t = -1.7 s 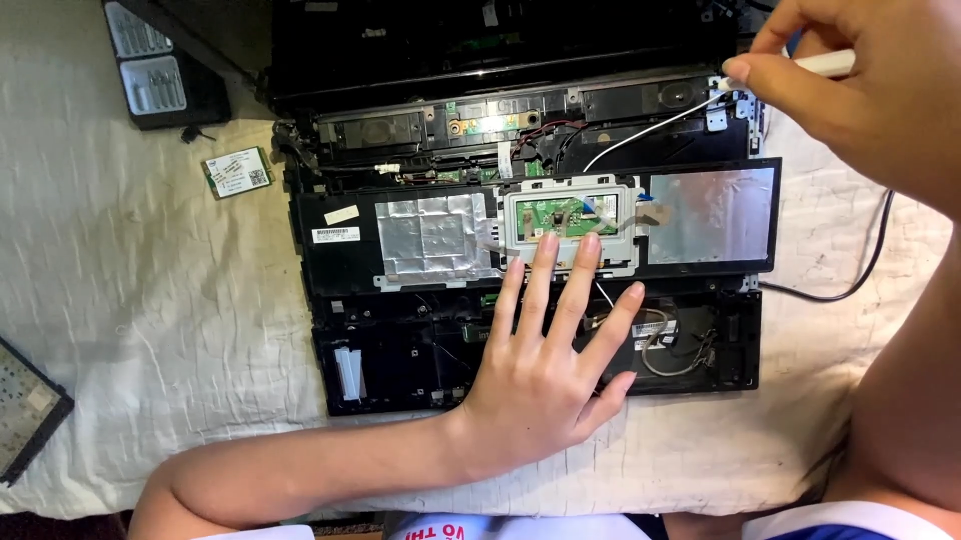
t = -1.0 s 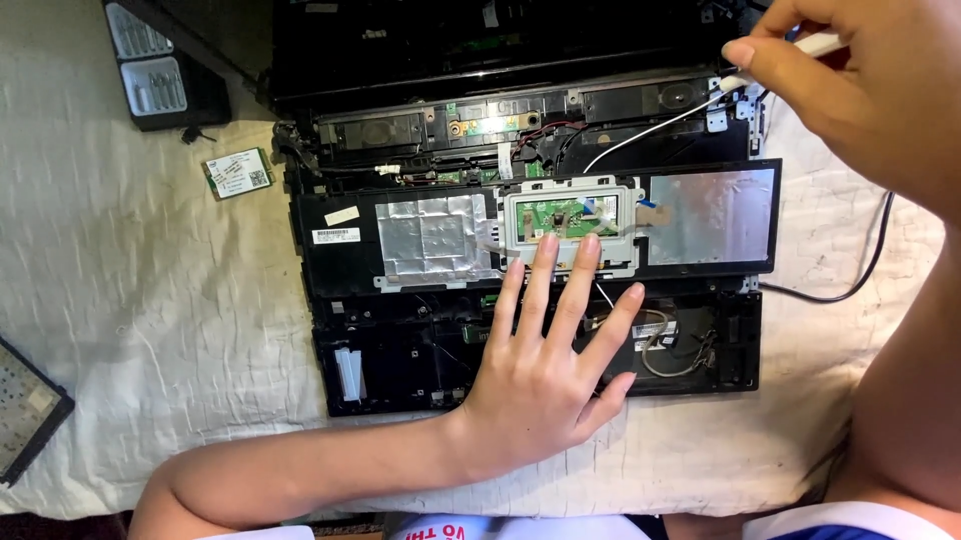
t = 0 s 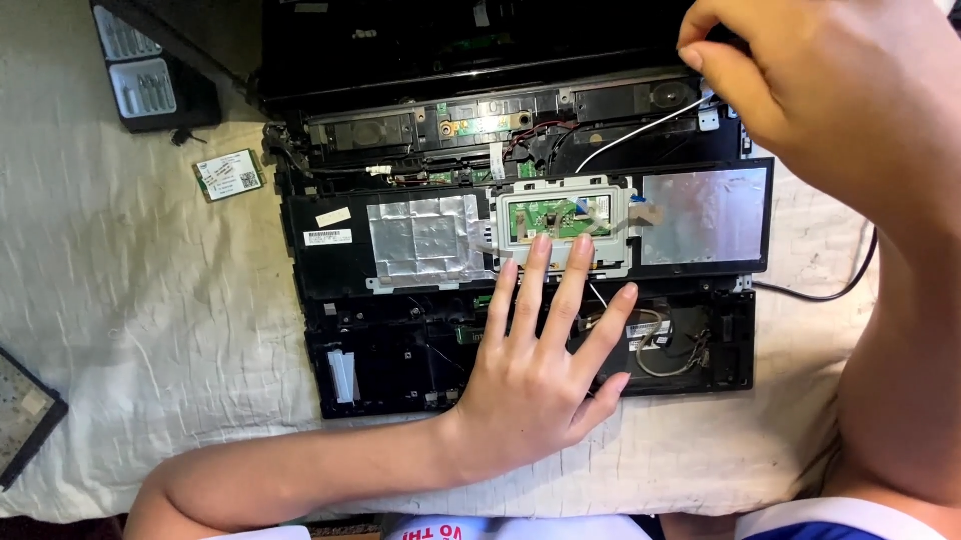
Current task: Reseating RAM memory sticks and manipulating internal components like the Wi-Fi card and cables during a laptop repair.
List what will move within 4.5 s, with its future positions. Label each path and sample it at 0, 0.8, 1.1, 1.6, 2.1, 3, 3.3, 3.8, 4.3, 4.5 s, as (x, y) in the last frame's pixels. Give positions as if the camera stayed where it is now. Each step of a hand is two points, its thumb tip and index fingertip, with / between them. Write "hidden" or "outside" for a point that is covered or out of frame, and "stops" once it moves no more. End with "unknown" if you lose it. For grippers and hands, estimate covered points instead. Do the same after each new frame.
white screwdriver: hidden hidden hidden (758, 65) (762, 54) (769, 48) (752, 61) (777, 55) (768, 52) (754, 61)
left hand: (625, 376)/(632, 285) (634, 363)/(633, 254) (657, 263)/(644, 129) (616, 241)/(603, 132) (611, 238)/(609, 130) stops
right hand: (704, 46)/(701, 50) (718, 41)/(756, 45) (772, 48)/(738, 33) (761, 76)/(746, 56) (752, 63)/(742, 25) (756, 47)/(733, 8) (766, 62)/(711, 17) (745, 50)/(738, 29) (745, 53)/(744, 21) (769, 66)/(732, 42)

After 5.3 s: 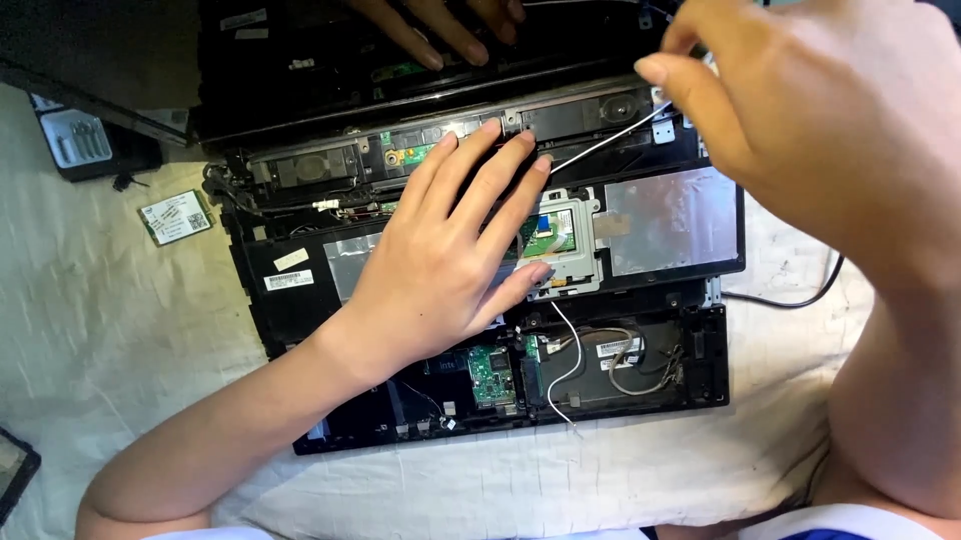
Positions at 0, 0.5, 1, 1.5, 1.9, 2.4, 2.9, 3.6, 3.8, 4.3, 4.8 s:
white screwdriver: (709, 63) (689, 81) (697, 71) (630, 95) (588, 103) (583, 102) (583, 104) (574, 107) stops
right hand: (662, 50)/(692, 64) (693, 88)/(663, 51) (692, 79)/(665, 48) (618, 114)/(591, 51) (562, 113)/(548, 68) (559, 108)/(547, 71) (562, 107)/(549, 63) (556, 114)/(544, 76) (557, 120)/(548, 86) (553, 123)/(548, 99) (552, 117)/(548, 91)

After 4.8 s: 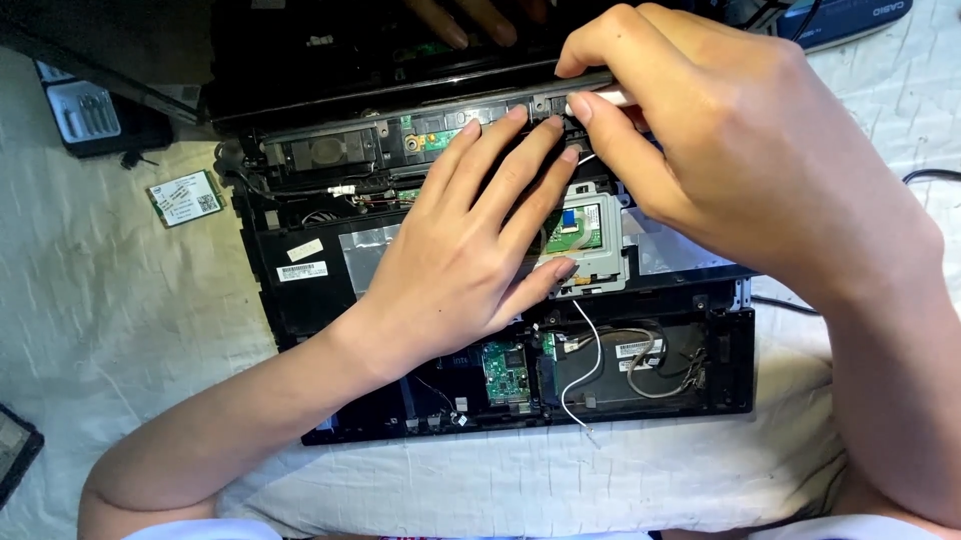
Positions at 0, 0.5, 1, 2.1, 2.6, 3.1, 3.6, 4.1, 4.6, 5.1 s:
white screwdriver: (613, 98) (614, 98) (616, 96) (584, 105) (612, 101) (569, 114) (579, 109) (589, 103) (586, 98) (591, 90)
left hand: (578, 255)/(573, 143) (579, 257)/(571, 149) (578, 256)/(571, 149) (581, 256)/(571, 146) (579, 257)/(570, 148) (580, 257)/(571, 149) (584, 255)/(573, 147) (582, 260)/(570, 152) (577, 260)/(565, 158) (576, 263)/(560, 173)
right hand: (591, 101)/(590, 72) (592, 103)/(589, 69) (594, 93)/(590, 68) (610, 89)/(600, 84) (576, 81)/(584, 53) (580, 70)/(595, 67) (592, 115)/(575, 96) (572, 118)/(596, 88) (585, 104)/(584, 110) (582, 99)/(594, 110)

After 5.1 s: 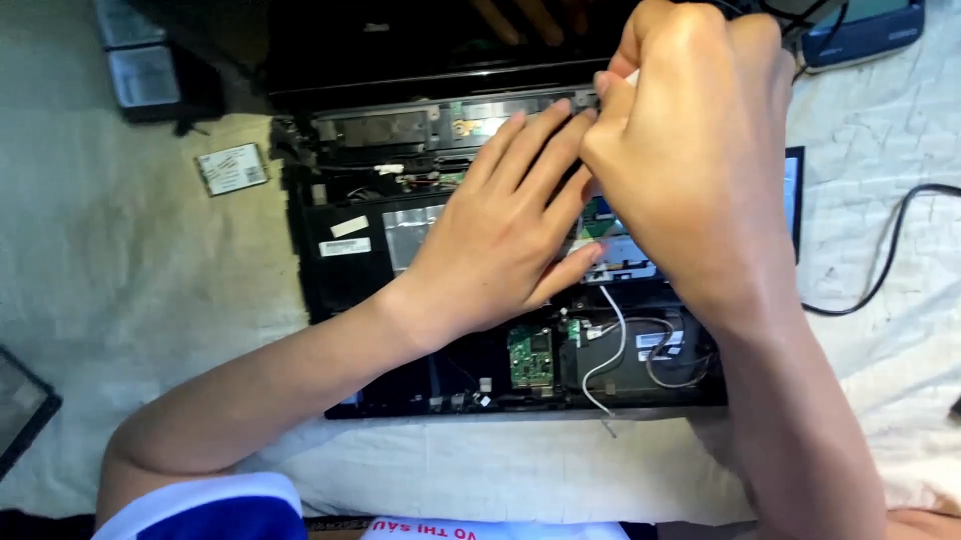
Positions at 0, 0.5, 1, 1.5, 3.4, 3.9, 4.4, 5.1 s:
white screwdriver: (631, 79) (629, 82) (895, 161) (911, 260) hidden hidden hidden hidden
black palm rest panel with touchpad and foil: (559, 234) (559, 234) (559, 234) (577, 233) hidden outside hidden hidden
left hand: (605, 244)/(593, 159) (606, 244)/(593, 149) (614, 244)/(604, 118) (618, 303)/(599, 154) (653, 209)/(708, 88) (667, 226)/(721, 115) (657, 274)/(693, 201) (577, 204)/(531, 193)
right hand: (622, 87)/(632, 98) (629, 85)/(628, 90) (933, 145)/(902, 203) (938, 182)/(903, 230) unknown

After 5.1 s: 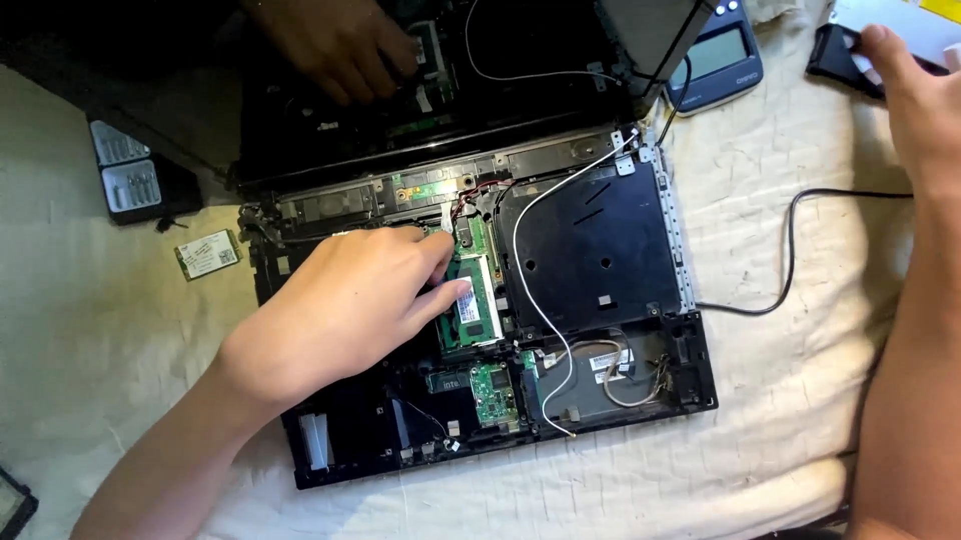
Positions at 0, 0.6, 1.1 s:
silver and black optical drive: (889, 39) (896, 42) (821, 110)
left hand: (458, 285)/(422, 282) (456, 282)/(426, 282) (481, 305)/(488, 267)
right hand: (871, 28)/(915, 62) outside (931, 153)/outside

